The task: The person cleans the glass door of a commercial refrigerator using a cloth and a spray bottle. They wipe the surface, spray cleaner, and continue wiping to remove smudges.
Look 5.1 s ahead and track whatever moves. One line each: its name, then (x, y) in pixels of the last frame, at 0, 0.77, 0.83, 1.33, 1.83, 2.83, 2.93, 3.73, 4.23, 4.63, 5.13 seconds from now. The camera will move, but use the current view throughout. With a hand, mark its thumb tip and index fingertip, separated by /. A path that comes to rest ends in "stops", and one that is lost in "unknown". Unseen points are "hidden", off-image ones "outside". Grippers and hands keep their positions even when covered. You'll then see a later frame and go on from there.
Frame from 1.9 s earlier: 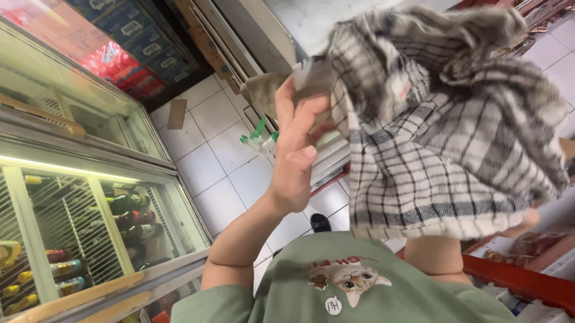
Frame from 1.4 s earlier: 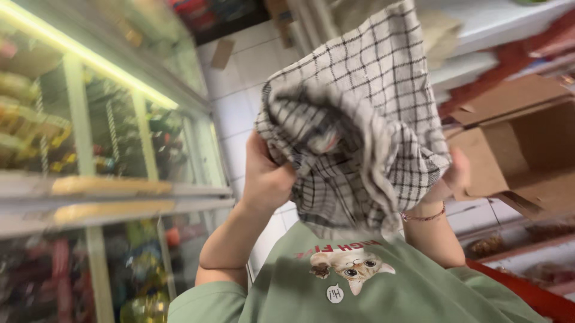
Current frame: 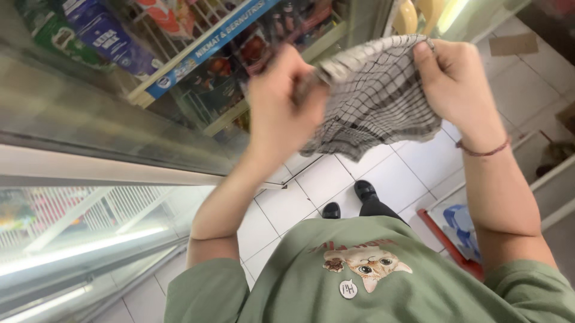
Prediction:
checkered cloth: (373, 97) (371, 80) (367, 85) (315, 93) outside hidden hidden hidden hidden hidden hidden
left hand: (325, 81)/(315, 83) (301, 101)/(342, 78) (301, 107)/(340, 81) (306, 132)/(301, 96) outside unknown
right hand: (421, 49)/(417, 68) (390, 33)/(365, 27) (386, 39)/(359, 32) (388, 8)/outside outside unknown

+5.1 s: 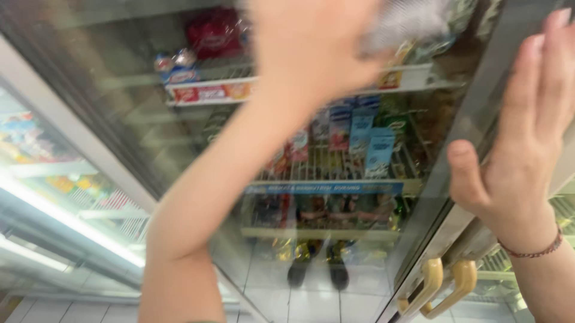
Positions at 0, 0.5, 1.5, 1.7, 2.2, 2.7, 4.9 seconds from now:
checkered cloth: (395, 22) (222, 106) (198, 249) (216, 247) (262, 257) (324, 227) (273, 267)
left hand: (367, 92)/(425, 32) (235, 142)/(255, 119) (198, 251)/(212, 249) (212, 258)/(224, 254) (253, 263)/(262, 262) (314, 239)/(324, 221) (292, 271)/(284, 259)
right hand: (457, 142)/(530, 49) (321, 189)/(348, 124) (203, 248)/(209, 217) (217, 258)/(227, 227) (271, 285)/(286, 263) (339, 305)/(356, 284) (344, 308)/(348, 296)

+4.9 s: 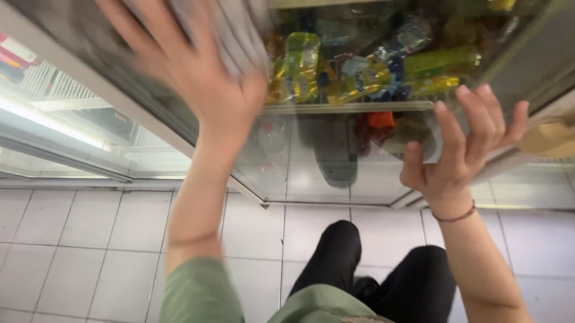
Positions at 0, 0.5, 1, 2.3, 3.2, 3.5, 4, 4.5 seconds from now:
checkered cloth: (220, 36) (177, 112) (187, 148) (306, 152) (369, 203) (381, 181) (342, 197) (304, 157)
left hand: (276, 55)/(250, 7) (219, 125)/(211, 109) (214, 157)/(207, 142) (313, 159)/(318, 153) (361, 210)/(367, 206) (367, 190)/(375, 185) (332, 205)/(341, 202) (293, 172)/(301, 167)
right hand: (416, 138)/(436, 104) (300, 163)/(310, 132) (272, 137)/(273, 104) (383, 191)/(402, 173) (436, 218)/(455, 205) (413, 213)/(424, 197) (365, 212)/(372, 196) (327, 209)/(332, 194)

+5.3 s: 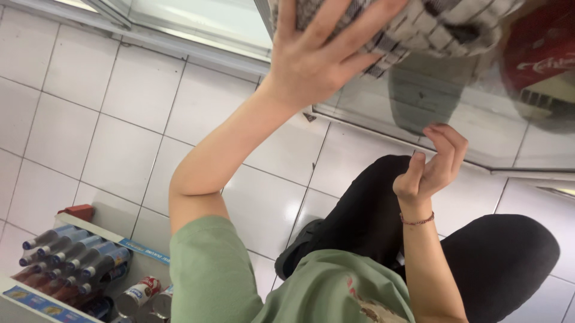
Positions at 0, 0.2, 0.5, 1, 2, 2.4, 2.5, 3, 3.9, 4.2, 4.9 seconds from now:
checkered cloth: (409, 27) (367, 66) (339, 121) (467, 112) (485, 165) outside outside hidden hidden hidden hidden
left hand: (363, 64)/(367, 48) (347, 89)/(348, 84) (333, 137)/(354, 124) (441, 120)/(472, 109) (489, 181)/(508, 175) outside outside unknown
right hand: (420, 150)/(426, 132) (411, 149)/(416, 131) (417, 155)/(420, 141) (477, 167)/(479, 155) outside outside outside unknown

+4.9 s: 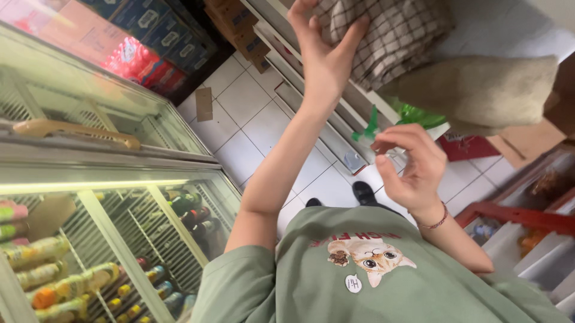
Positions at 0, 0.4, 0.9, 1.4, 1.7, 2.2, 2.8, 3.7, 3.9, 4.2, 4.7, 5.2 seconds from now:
checkered cloth: (386, 36) (395, 51) stops
green spray bottle: (404, 118) (404, 118) (410, 114) (373, 121) (285, 139) (109, 207) outside outside outside outside (60, 201) (122, 201)
left hand: (362, 22)/outside (339, 40)/(321, 20) (326, 81)/(316, 50) (359, 157)/(333, 102) (290, 157)/(268, 130) (102, 196)/(51, 200) outside outside outside outside outside (63, 213)/(62, 227)
right hand: (379, 152)/(383, 137) (374, 162)/(380, 139) (376, 144)/(369, 128) (341, 149)/(335, 137) (260, 167)/(254, 152) (121, 240)/(76, 216) outside outside outside (47, 297)/outside (114, 196)/(87, 211) (158, 192)/(120, 209)

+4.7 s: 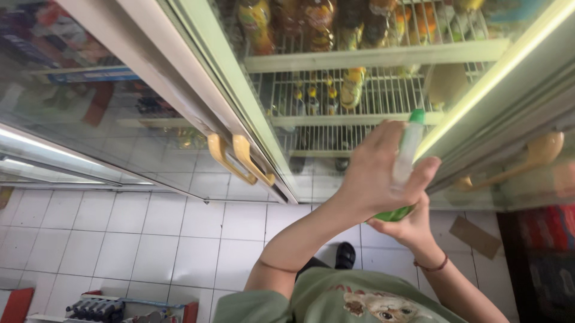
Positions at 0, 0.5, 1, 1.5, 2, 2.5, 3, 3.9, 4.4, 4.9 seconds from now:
green spray bottle: (397, 188) (371, 206) (337, 217) (368, 219) (423, 203) (485, 322) outside hidden hidden hidden
left hand: (433, 163)/(409, 133) (385, 180)/(376, 164) (351, 203)/(340, 188) (386, 217)/(375, 198) (454, 213)/(455, 181) outside outside unknown
right hand: (372, 220)/(380, 183) (357, 235)/(371, 187) (325, 241)/(325, 215) (347, 234)/(350, 223) (395, 209)/(414, 195) (423, 297)/outside outside outside outside outside

